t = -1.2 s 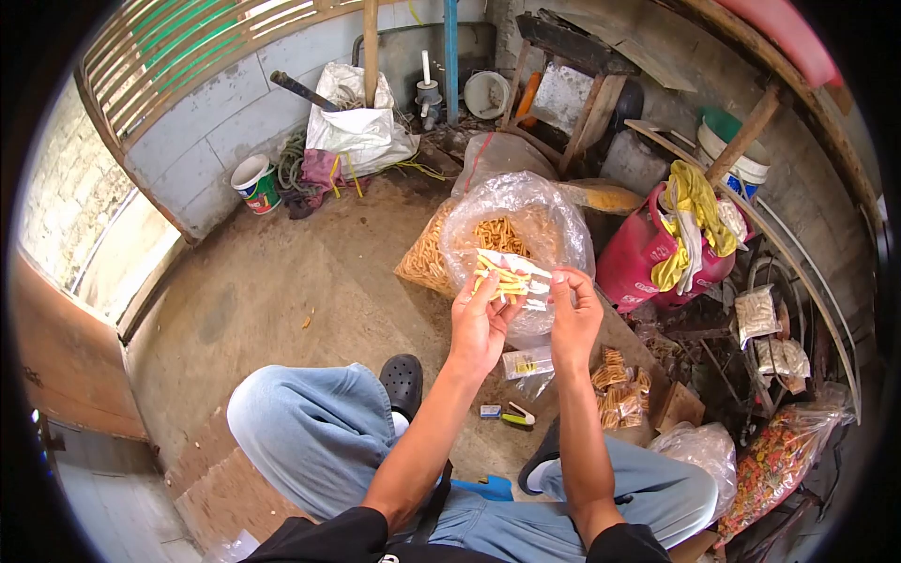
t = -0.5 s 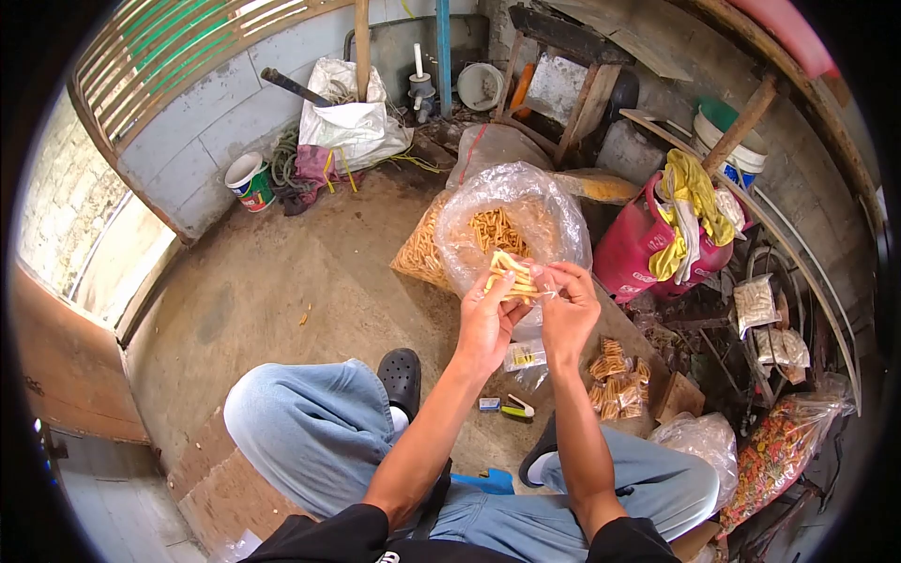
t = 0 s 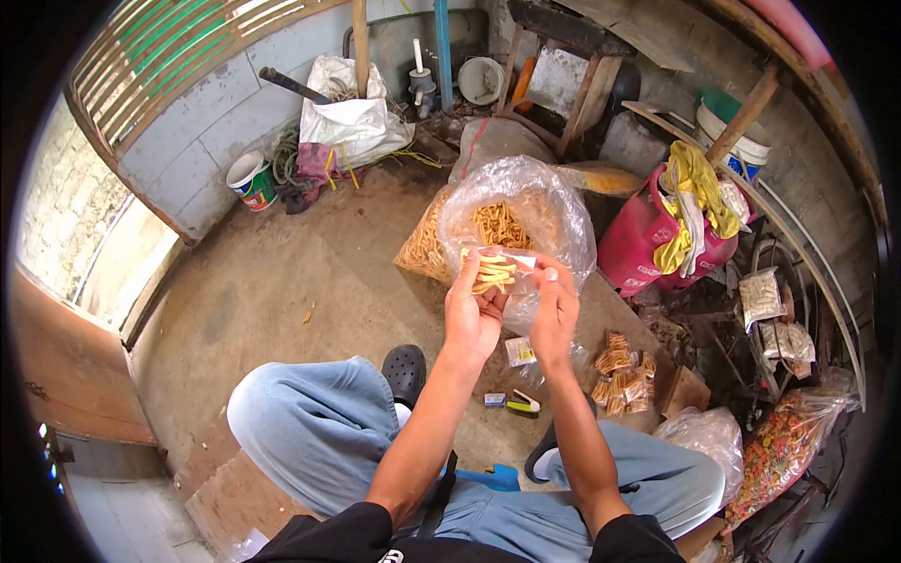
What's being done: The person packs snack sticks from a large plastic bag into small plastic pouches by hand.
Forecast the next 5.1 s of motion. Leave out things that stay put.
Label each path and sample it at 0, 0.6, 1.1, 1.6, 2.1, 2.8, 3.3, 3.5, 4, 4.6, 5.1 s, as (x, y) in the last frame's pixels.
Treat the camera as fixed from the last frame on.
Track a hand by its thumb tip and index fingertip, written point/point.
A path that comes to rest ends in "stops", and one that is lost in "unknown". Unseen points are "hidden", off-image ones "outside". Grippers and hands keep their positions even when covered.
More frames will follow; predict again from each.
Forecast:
small clear pouch of snack sticks: (500, 270) (484, 270) (464, 267) (475, 269) (475, 276) (481, 252) (499, 258) (505, 259) (510, 261) (502, 270) (495, 268)
long curved yellow snack stick: hidden hidden hidden hidden (525, 275) (541, 264) (516, 258) hidden hidden hidden hidden
short yellow snack stick: hidden hidden hidden hidden hidden (572, 250) (556, 248) (552, 249) (544, 259) (538, 257) (531, 270)
left hand: (473, 256)/(490, 251) (457, 254)/(473, 252) (452, 256)/(461, 251) (464, 258)/(472, 255) (461, 269)/(476, 263) (458, 249)/(470, 238) (475, 256)/(486, 246) (483, 258)/(488, 245) (490, 259)/(495, 245) (482, 254)/(489, 255) (477, 253)/(484, 253)
right hand: (547, 273)/(525, 261) (560, 259)/(536, 252) (529, 276)/(527, 268) (509, 284)/(513, 280) (519, 276)/(521, 274) (566, 263)/(564, 252) (542, 260)/(546, 246) (538, 261)/(543, 247) (537, 267)/(538, 257) (536, 274)/(536, 260) (547, 284)/(544, 280)

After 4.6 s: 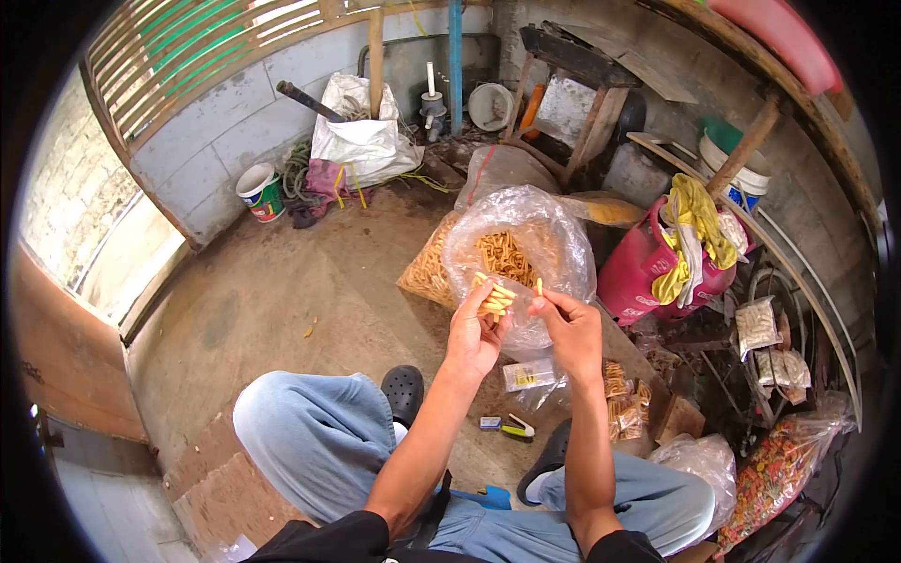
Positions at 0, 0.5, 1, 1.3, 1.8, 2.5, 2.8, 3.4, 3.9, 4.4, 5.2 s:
small clear pouch of snack sticks: (504, 298) (498, 296) (508, 298) (505, 296) (495, 292) (504, 289) (494, 283) (479, 283) (482, 284) (498, 284) (501, 301)
yellow snack stick: hidden hidden hidden hidden hidden hidden hidden hidden hidden (580, 260) (531, 314)
left hand: (485, 283)/(492, 284) (481, 281)/(487, 281) (491, 285)/(496, 281) (500, 287)/(490, 268) (499, 286)/(485, 276) (493, 280)/(501, 276) (498, 289)/(495, 273) (478, 287)/(476, 274) (472, 279)/(484, 268) (499, 305)/(489, 270) (505, 322)/(498, 282)
right hand: (536, 303)/(537, 290) (546, 313)/(544, 309) (544, 299)/(540, 289) (542, 298)/(540, 292) (532, 298)/(524, 284) (534, 303)/(532, 291) (560, 285)/(554, 277) (522, 302)/(519, 299) (514, 306)/(513, 303) (586, 274)/(588, 255) (553, 318)/(550, 306)

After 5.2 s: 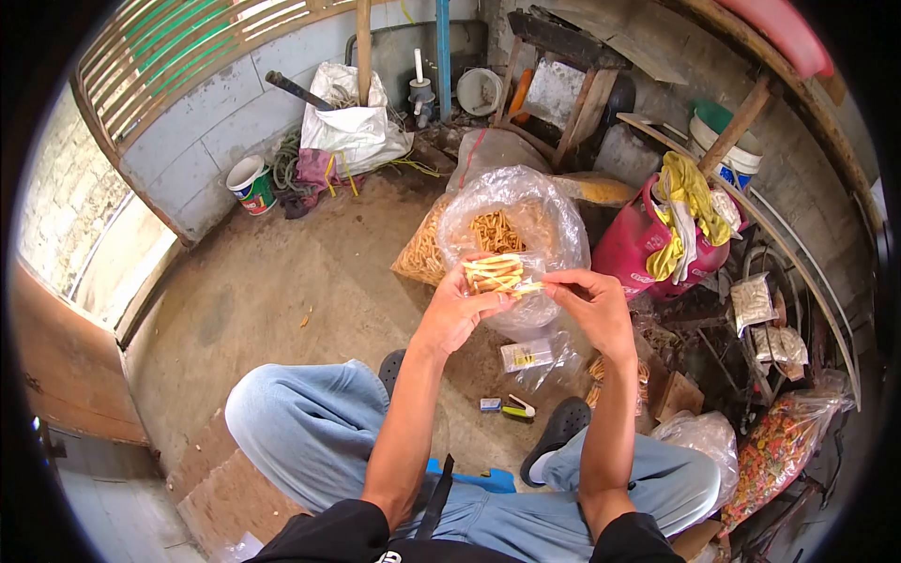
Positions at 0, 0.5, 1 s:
left hand: (503, 296)/(494, 257) (504, 287)/(500, 258) (495, 272)/(491, 251)
right hand: (551, 290)/(547, 279) (535, 285)/(528, 276) (513, 292)/(519, 282)

